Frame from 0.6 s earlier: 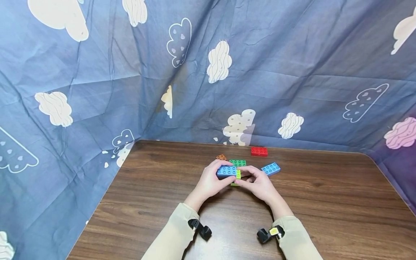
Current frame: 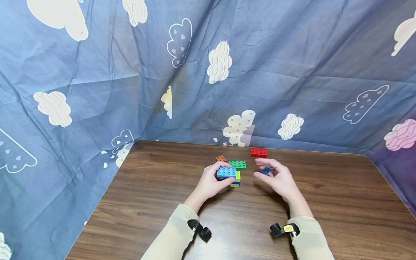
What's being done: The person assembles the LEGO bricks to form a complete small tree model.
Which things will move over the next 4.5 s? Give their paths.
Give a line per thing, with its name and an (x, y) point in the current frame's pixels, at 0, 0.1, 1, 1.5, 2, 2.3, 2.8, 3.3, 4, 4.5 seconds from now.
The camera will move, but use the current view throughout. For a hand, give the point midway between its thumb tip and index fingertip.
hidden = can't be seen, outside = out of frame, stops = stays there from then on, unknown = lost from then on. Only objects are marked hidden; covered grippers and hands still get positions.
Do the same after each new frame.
blue 2x4 brick: (269, 170) (269, 170) (271, 170) (270, 171) (270, 173) (270, 173) (270, 172) (269, 170) (257, 170) (252, 170)
right hand: (262, 167) (270, 164) (275, 167) (274, 170) (270, 172) (270, 172) (271, 169) (270, 167) (259, 167) (253, 168)

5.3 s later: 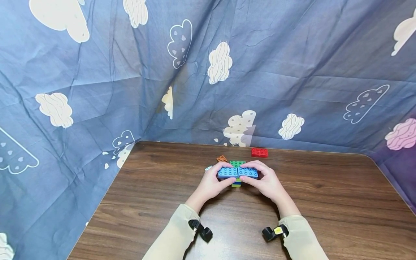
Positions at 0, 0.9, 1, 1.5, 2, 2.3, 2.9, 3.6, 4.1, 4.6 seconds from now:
blue 2x4 brick: (228, 173) (228, 172) (228, 172) (229, 171) (229, 172) (228, 173) (228, 173) (233, 174) stops
blue 2x4 brick: (248, 173) (248, 173) (248, 173) (249, 171) (249, 172) (248, 174) (248, 174) (253, 175) stops
left hand: (241, 173) (241, 172) (241, 172) (242, 171) (241, 172) (241, 173) (241, 173) (246, 174) (246, 175) (226, 161)

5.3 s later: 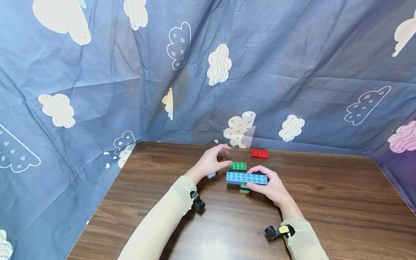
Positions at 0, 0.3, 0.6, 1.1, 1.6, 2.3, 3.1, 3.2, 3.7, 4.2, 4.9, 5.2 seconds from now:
blue 2x4 brick: (237, 178) (236, 178) (236, 178) (235, 178) (233, 176) (230, 172) stops
lime and navy striped brick stack: (244, 188) (244, 189) (244, 188) (242, 188) (242, 187) (237, 183) stops
blue 2x4 brick: (257, 179) (257, 179) (257, 179) (255, 178) (253, 178) (249, 174) stops
green 2x4 brick: (239, 166) (238, 166) (236, 163) (234, 162) (232, 157) (229, 152) (234, 165) stops
left hand: (237, 155) (242, 161) (240, 161) (241, 160) (237, 155) (235, 153) (240, 165) stops
right hand: (254, 178) (254, 178) (254, 178) (253, 177) (251, 177) (247, 173) (248, 172) (249, 172) (249, 171) (249, 171) stops

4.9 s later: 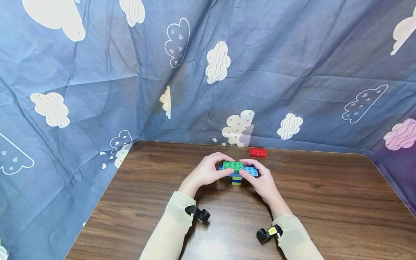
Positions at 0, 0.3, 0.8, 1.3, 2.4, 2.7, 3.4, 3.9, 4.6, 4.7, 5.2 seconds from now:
left hand: (240, 167) (240, 167) (240, 167) (240, 167) (236, 166) (235, 166) (236, 166) (235, 165) (233, 165) stops

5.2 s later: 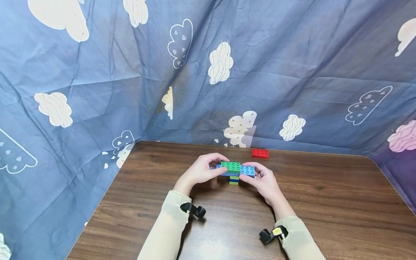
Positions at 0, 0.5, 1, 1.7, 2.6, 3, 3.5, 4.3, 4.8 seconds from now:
small pale blue-white brick: (212, 168) (212, 168) (212, 168) (211, 171) (208, 168) (207, 164) (209, 152) (225, 152) (237, 158)
left hand: (234, 166) (234, 166) (223, 157) (219, 168) (215, 169) (215, 165) (217, 152) (233, 154) (245, 159)

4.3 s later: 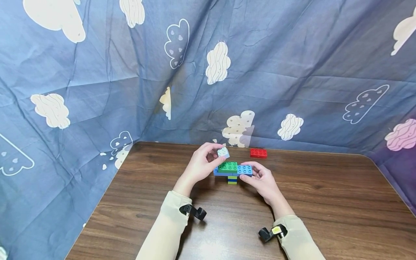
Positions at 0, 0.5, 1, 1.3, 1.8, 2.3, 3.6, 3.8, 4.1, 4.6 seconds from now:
small pale blue-white brick: (223, 152) (235, 158) (239, 163) (240, 165) stops
left hand: (231, 153) (243, 159) (248, 164) (248, 166) (248, 167) stops

